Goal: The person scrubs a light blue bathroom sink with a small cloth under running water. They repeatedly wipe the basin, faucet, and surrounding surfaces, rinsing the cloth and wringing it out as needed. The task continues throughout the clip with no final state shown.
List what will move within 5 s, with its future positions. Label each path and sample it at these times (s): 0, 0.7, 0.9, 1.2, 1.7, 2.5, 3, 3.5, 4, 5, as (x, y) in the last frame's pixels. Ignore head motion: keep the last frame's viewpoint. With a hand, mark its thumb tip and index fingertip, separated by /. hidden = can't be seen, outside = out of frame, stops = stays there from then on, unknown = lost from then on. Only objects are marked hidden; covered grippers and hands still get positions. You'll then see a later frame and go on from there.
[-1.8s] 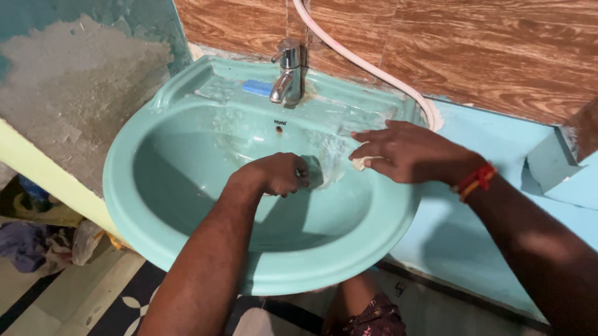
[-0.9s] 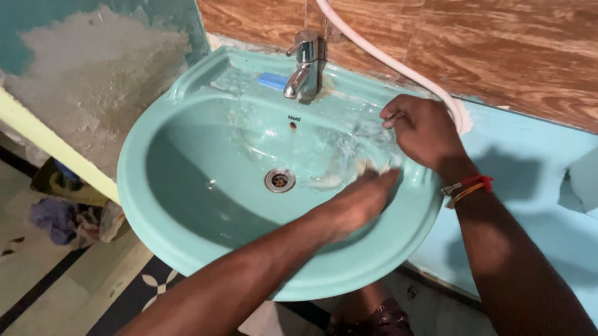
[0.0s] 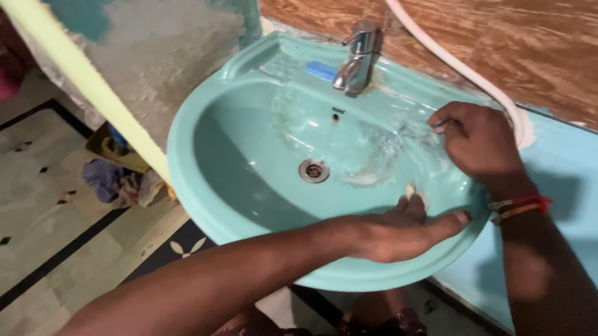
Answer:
small beige cloth: (414, 194) (290, 143) (273, 136) (244, 125) (256, 112) (249, 119) (262, 124) (255, 111) (246, 129) (270, 94)
left hand: (459, 224)/(442, 210) (313, 251)/(291, 253) (271, 221)/(271, 228) (255, 147)/(259, 133) (250, 148)/(255, 118) (260, 157)/(258, 127) (265, 148)/(266, 128) (260, 130)/(259, 120) (238, 104)/(247, 89) (234, 84)/(237, 82)
right hand: (455, 125)/(435, 122) (448, 132)/(432, 124) (449, 127)/(431, 120) (454, 126)/(434, 117) (451, 135)/(431, 125) (426, 131)/(412, 124) unknown

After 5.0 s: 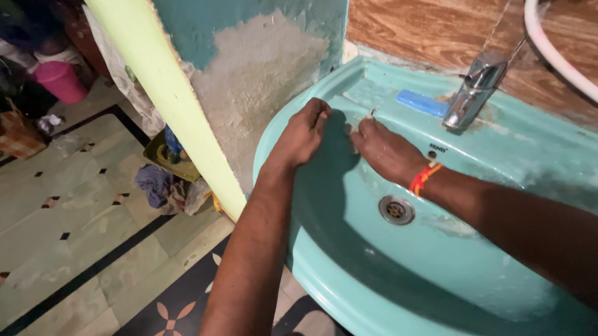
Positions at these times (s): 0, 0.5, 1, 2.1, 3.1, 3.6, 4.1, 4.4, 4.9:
small beige cloth: (363, 126) (356, 220) (391, 227) (322, 230) (358, 188) (439, 263) (417, 302) (503, 292) (400, 304)
left hand: (324, 113)/(326, 111) (331, 127)/(339, 122) (314, 133)/(326, 126) (309, 136)/(324, 127) (319, 142)/(331, 141) (321, 144)/(332, 144) (318, 137)/(328, 138) (319, 143)/(330, 143) (317, 142)/(325, 145)
right hand: (360, 147)/(357, 137) (365, 219)/(358, 211) (455, 236)/(443, 223) (338, 227)/(327, 219) (360, 183)/(361, 187) (424, 255)/(427, 260) (424, 295)/(430, 294) (494, 283)/(505, 278) (421, 315)/(437, 322)

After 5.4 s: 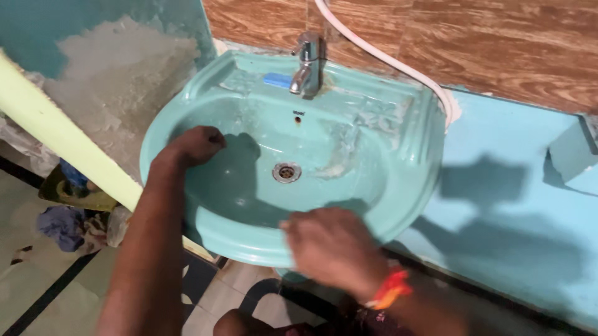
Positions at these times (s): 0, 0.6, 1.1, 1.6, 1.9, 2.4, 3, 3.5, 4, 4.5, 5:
small beige cloth: hidden hidden (343, 233) (388, 203) (250, 230) (370, 204) hidden hidden hidden hidden hidden
left hand: (220, 148)/(223, 146) (278, 205)/(277, 189) (278, 206)/(275, 190) (279, 204)/(277, 190) (260, 181)/(266, 173) (254, 183)/(257, 177) (299, 207)/(290, 203) (223, 206)/(221, 210) (283, 225)/(274, 234) (169, 139)/(179, 151) (183, 164)/(186, 174)
right hand: (298, 231)/(309, 241) (358, 232)/(345, 215) (358, 234)/(346, 221) (391, 204)/(369, 195) (257, 239)/(269, 237) (373, 208)/(364, 204) (324, 206)/(315, 199) (346, 174)/(342, 168) (335, 178)/(343, 170) (344, 179)/(353, 172) (357, 190)/(363, 178)

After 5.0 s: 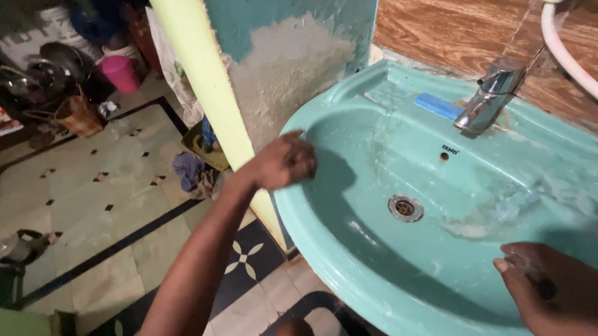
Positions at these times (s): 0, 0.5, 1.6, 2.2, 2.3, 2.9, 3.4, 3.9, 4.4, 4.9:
small beige cloth: hidden hidden (376, 319) (406, 323) (411, 324) (447, 329) (500, 313) (556, 295) outside hidden
left hand: (313, 165)/(310, 174) (304, 152)/(317, 131) (420, 295)/(399, 294) (356, 225)/(360, 213) (393, 264)/(378, 259) (459, 259)/(451, 233) (348, 207)/(351, 203) (360, 217)/(367, 209) (376, 228)/(374, 212) (380, 231)/(374, 217)
right hand: (505, 267)/(517, 254) (499, 266)/(511, 256) (487, 261)/(501, 249) (484, 263)/(496, 252) (484, 263)/(494, 250) (498, 257)/(485, 248) (348, 268)/(359, 283) (536, 278)/(537, 286) outside/(583, 288) (567, 208)/(590, 193)

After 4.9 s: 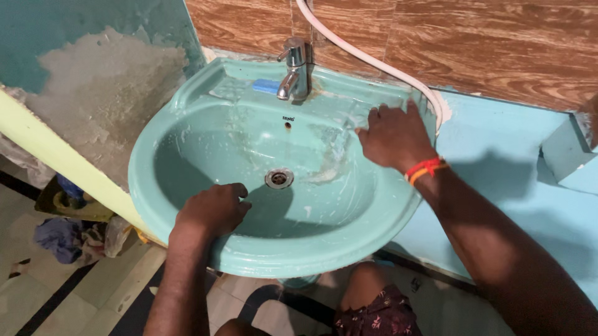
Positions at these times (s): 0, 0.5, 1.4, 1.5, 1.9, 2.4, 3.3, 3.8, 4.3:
small beige cloth: hidden hidden (359, 148) (365, 140) (375, 137) (316, 119) (301, 125) (289, 125) (310, 109)
right hand: (361, 135)/(374, 120) (380, 128)/(371, 114) (344, 136)/(335, 124) (368, 143)/(357, 132) (382, 129)/(375, 123) (329, 108)/(326, 107) (327, 132)/(308, 118) (323, 138)/(297, 120) (321, 128)/(320, 100)

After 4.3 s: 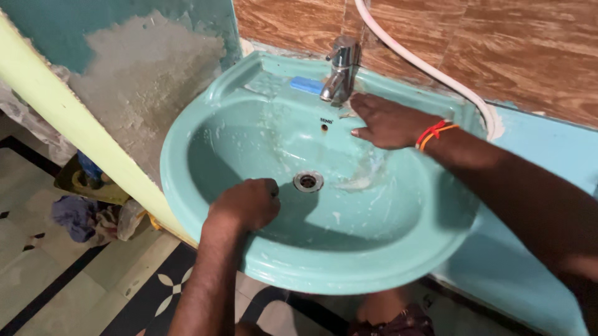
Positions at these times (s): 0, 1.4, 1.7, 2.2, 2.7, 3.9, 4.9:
small beige cloth: (348, 111) (434, 125) (418, 185) (413, 190) (428, 127) (401, 226) (395, 233)
right hand: (356, 132)/(357, 103) (452, 126)/(439, 126) (432, 186)/(427, 175) (428, 188)/(415, 172) (443, 128)/(428, 123) (400, 275)/(406, 222) (396, 232)/(389, 227)

